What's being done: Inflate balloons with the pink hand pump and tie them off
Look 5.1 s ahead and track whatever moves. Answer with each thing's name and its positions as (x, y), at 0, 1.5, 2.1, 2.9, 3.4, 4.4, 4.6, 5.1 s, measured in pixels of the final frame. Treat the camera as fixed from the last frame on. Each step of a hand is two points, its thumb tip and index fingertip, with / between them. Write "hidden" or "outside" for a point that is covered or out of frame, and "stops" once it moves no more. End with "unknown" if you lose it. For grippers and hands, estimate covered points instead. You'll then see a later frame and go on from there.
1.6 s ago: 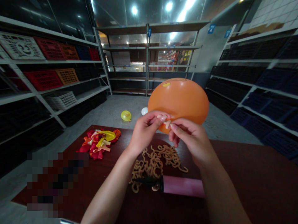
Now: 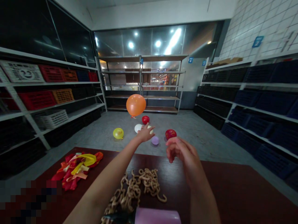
orange balloon: (136, 105) (119, 124) stops
pink hand pump: (154, 217) (144, 219) outside outside outside outside outside outside
pink balloon with white print: hidden hidden (71, 201) (94, 180) (100, 182) (103, 192) (102, 189) (85, 188)
left hand: (155, 134)/(156, 128) (82, 193)/(80, 189) (79, 206)/(77, 204) (101, 178)/(106, 168) (104, 179)/(111, 173) (110, 198)/(118, 194) (107, 187)/(118, 188) (98, 170)/(106, 178)
right hand: (175, 137)/(168, 145) outside/(134, 201) (127, 210)/(121, 220) (129, 210)/outside (121, 221)/outside (124, 222)/outside (125, 217)/outside outside

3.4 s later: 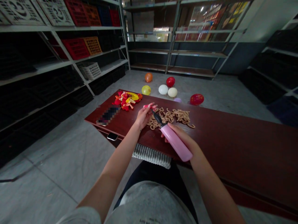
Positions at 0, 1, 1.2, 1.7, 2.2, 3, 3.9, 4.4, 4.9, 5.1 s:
pink hand pump: (175, 141) (177, 142) (175, 140) (166, 133) (168, 127) (178, 123) (171, 125) (177, 123) (180, 122) (176, 122)
pink balloon with white print: (147, 106) (152, 110) (151, 108) (142, 105) (117, 95) (139, 94) (118, 102) (117, 94) (148, 92) (143, 98)
left hand: (150, 105)/(154, 103) (158, 113)/(161, 114) (156, 108)/(161, 110) (150, 95)/(154, 102) (131, 95)/(133, 102) (153, 95)/(155, 103) (130, 97)/(135, 107) (126, 90)/(133, 100) (159, 94)/(161, 106) (156, 99)/(157, 109)
right hand: (167, 123)/(163, 133) (169, 124)/(164, 131) (169, 123)/(163, 131) (162, 135)/(160, 129) (170, 133)/(169, 120) (180, 127)/(183, 120) (173, 128)/(176, 120) (177, 127)/(180, 119) (179, 126)/(183, 119) (177, 127)/(180, 119)

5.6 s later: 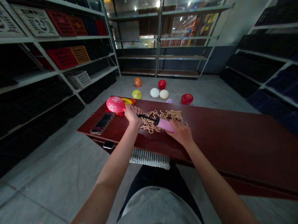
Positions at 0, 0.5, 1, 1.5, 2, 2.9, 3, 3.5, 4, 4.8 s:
pink hand pump: (165, 125) (171, 122) (175, 120) (167, 122) (167, 125) (172, 121) (169, 122) (165, 125) (168, 124) (167, 123)
pink balloon with white print: (116, 105) (111, 95) (144, 95) (120, 104) (101, 99) (140, 98) (137, 100) (114, 109) (103, 100) (132, 106)
left hand: (131, 103)/(132, 112) (124, 93)/(127, 102) (156, 96)/(159, 107) (133, 101)/(139, 108) (116, 94)/(122, 105) (152, 96)/(156, 108) (149, 97)/(152, 109) (129, 104)/(132, 113) (119, 96)/(123, 105) (146, 102)/(148, 111)
right hand: (168, 128)/(169, 121) (171, 127)/(173, 119) (174, 125)/(178, 119) (168, 126)/(171, 119) (168, 128)/(171, 120) (172, 125)/(175, 119) (170, 125)/(173, 119) (167, 129)/(169, 122) (167, 128)/(171, 120) (169, 126)/(172, 119)

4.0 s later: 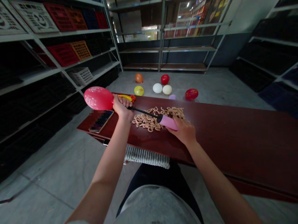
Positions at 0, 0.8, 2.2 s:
pink hand pump: (169, 123) (168, 121) (173, 118)
pink balloon with white print: (99, 98) (130, 104) (130, 77)
left hand: (115, 93)/(120, 103) (145, 100)/(147, 109) (148, 83)/(151, 95)
right hand: (168, 126)/(172, 119) (170, 125)/(173, 117) (171, 123)/(177, 116)

